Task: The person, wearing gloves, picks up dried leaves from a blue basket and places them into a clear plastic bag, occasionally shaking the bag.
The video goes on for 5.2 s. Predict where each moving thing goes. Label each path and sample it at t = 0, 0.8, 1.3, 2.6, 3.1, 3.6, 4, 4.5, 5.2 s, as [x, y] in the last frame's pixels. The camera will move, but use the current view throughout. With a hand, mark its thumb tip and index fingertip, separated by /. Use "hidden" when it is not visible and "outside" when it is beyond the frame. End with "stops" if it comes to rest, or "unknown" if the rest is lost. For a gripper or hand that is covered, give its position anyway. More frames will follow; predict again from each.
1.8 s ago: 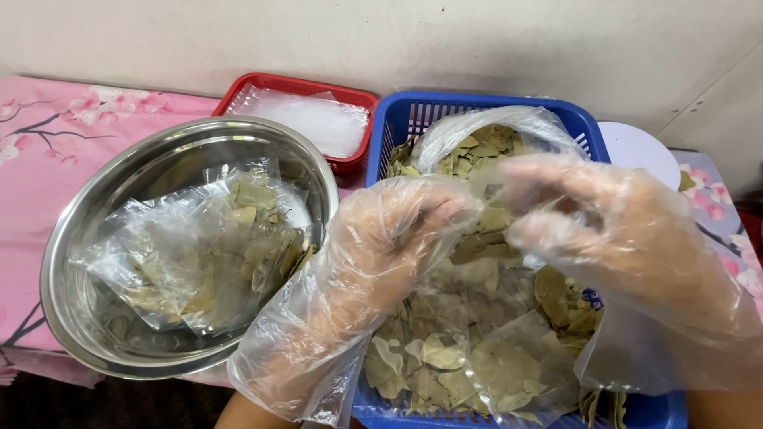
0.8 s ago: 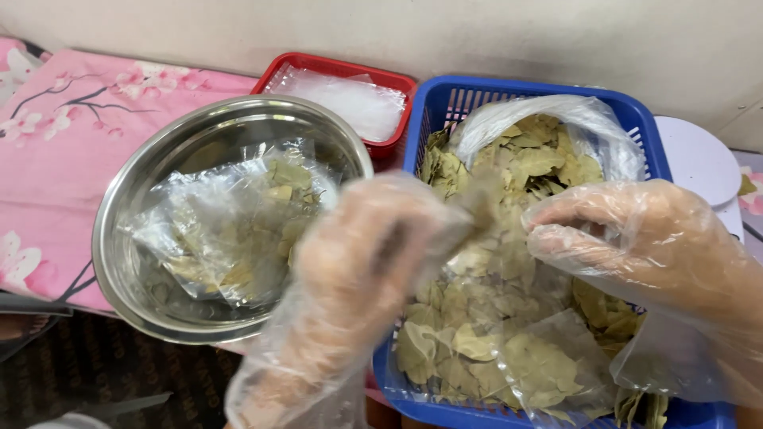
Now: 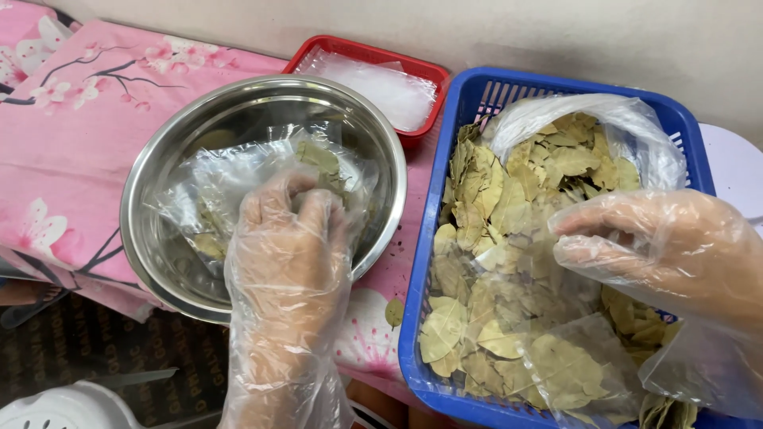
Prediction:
small clear bag of bay leaves: [337, 214] [366, 233] stops
small clear plastic bag: [525, 298] [525, 298] [576, 260] [601, 272] [633, 279] [624, 304] [632, 303] [615, 302] [631, 309]
left hand: [342, 213]/[327, 214] [497, 255]/[437, 166] [569, 262]/[546, 204] [575, 231]/[599, 226] [610, 249]/[647, 224] [604, 274]/[667, 257] [630, 269]/[663, 250] [574, 274]/[626, 255] [613, 292]/[672, 279]
right hand: [571, 255]/[560, 233] [567, 245]/[555, 170] [593, 238]/[622, 220] [592, 315]/[660, 249] [620, 301]/[725, 284] [596, 323]/[713, 306] [623, 346]/[737, 303] [608, 351]/[720, 302] [695, 232]/[714, 294]

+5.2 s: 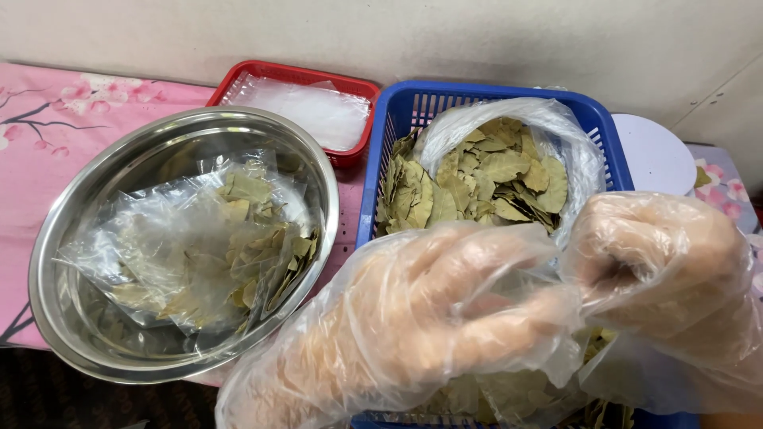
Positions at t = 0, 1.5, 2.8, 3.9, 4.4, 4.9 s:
small clear plastic bag: [548, 316] [512, 362] [521, 318] [510, 267] [510, 282] [518, 287]
bunch of dried bay leaves: hidden hidden [512, 211] [566, 179] [622, 185] [503, 243]
left hand: [529, 301]/[565, 290] [529, 342]/[551, 319] [475, 269]/[507, 273] [466, 236]/[504, 246] [503, 238]/[521, 252] [488, 254]/[516, 256]
right hand: [595, 233]/[617, 293] outside/[550, 399] [543, 229]/[499, 182] [550, 204]/[536, 179] [704, 208]/[671, 163] [553, 249]/[521, 234]

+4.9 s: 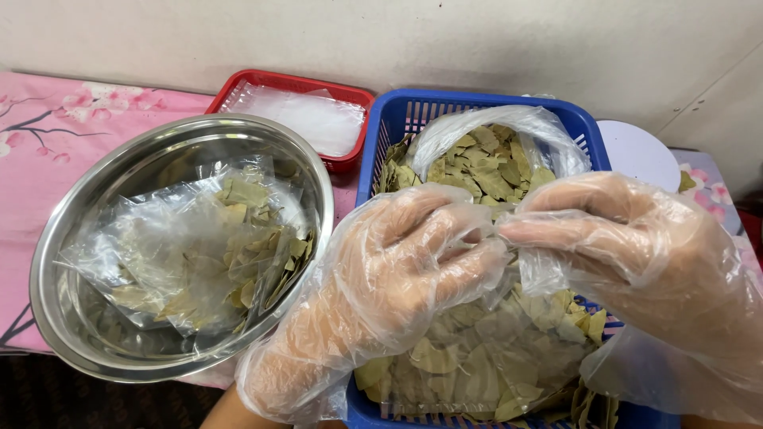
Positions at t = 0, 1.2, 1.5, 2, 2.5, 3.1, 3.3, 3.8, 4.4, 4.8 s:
small clear plastic bag: [501, 274] [490, 261] [482, 259] [483, 256] [483, 266] [478, 261] [479, 262] [480, 286] [474, 285] [501, 250]
bunch of dried bay leaves: [489, 236] [456, 242] [452, 238] [458, 238] hidden hidden hidden hidden hidden hidden
bunch of long dried bay leaves: hidden [513, 219] [520, 217] [603, 146] [513, 215] [472, 236] [474, 239] [486, 268] [479, 270] [501, 250]
left hand: [473, 244]/[498, 246] [456, 231]/[483, 241] [456, 232]/[474, 238] [457, 229]/[476, 242] [467, 239]/[484, 239] [459, 235]/[474, 231] [460, 241]/[473, 239] [470, 258]/[482, 244] [442, 223]/[473, 223] [471, 264]/[486, 231]
right hand: [534, 241]/[505, 227] [509, 242]/[494, 233] [514, 233]/[504, 225] [581, 149]/[575, 171] [515, 244]/[526, 217] [549, 237]/[511, 226] [539, 212]/[559, 199] [522, 245]/[526, 226] [531, 272]/[523, 251] [530, 241]/[548, 219]

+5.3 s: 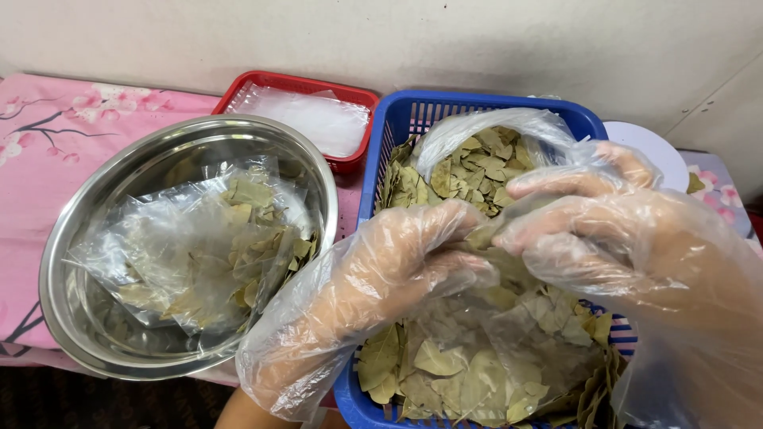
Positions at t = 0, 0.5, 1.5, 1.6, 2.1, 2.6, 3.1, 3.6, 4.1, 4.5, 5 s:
small clear plastic bag: [507, 262] [489, 232] [495, 259] [500, 249] [500, 294] [502, 290] [519, 279] [498, 246] [489, 263] [479, 285] [288, 236]
bunch of long dried bay leaves: [507, 262] [485, 238] [495, 267] [499, 261] [500, 300] [502, 301] [517, 291] [501, 247] [489, 269] [480, 289] [301, 229]
left hand: [486, 269]/[475, 251] [458, 220]/[456, 229] [468, 227]/[478, 237] [457, 216]/[469, 230] [487, 266]/[492, 246] [487, 273]/[481, 262] [481, 266]/[474, 267] [484, 258]/[462, 252] [454, 233]/[454, 248] [453, 246]/[443, 260] [280, 219]/[276, 215]
right hand: [550, 252]/[511, 248] [542, 216]/[548, 155] [533, 238]/[532, 222] [612, 232]/[550, 214] [604, 240]/[616, 217] [496, 267]/[487, 232] [610, 221]/[605, 196] [563, 231]/[562, 208] [553, 251]/[532, 238] [503, 263]/[500, 256] [487, 274]/[483, 255]

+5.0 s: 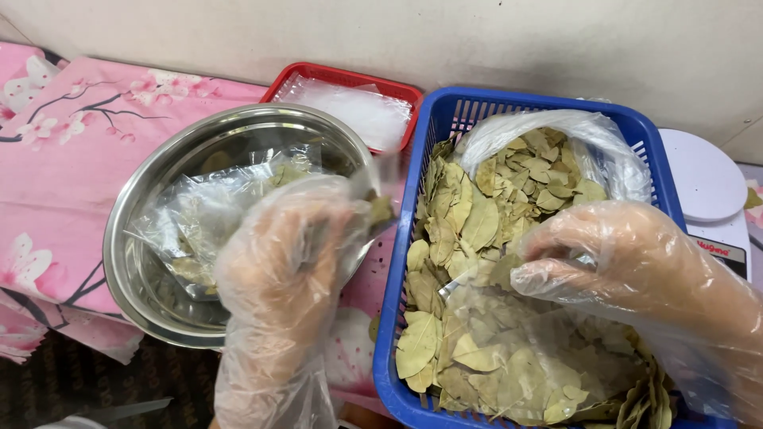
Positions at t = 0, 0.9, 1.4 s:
small clear plastic bag: [355, 220] [303, 236] [303, 236]
bunch of long dried bay leaves: [367, 214] [314, 239] [314, 239]
left hand: [347, 203]/[342, 200] [328, 230]/[265, 202] [455, 261]/[412, 213]
right hand: [532, 274]/[528, 255] [566, 214]/[561, 194] [544, 325]/[518, 225]

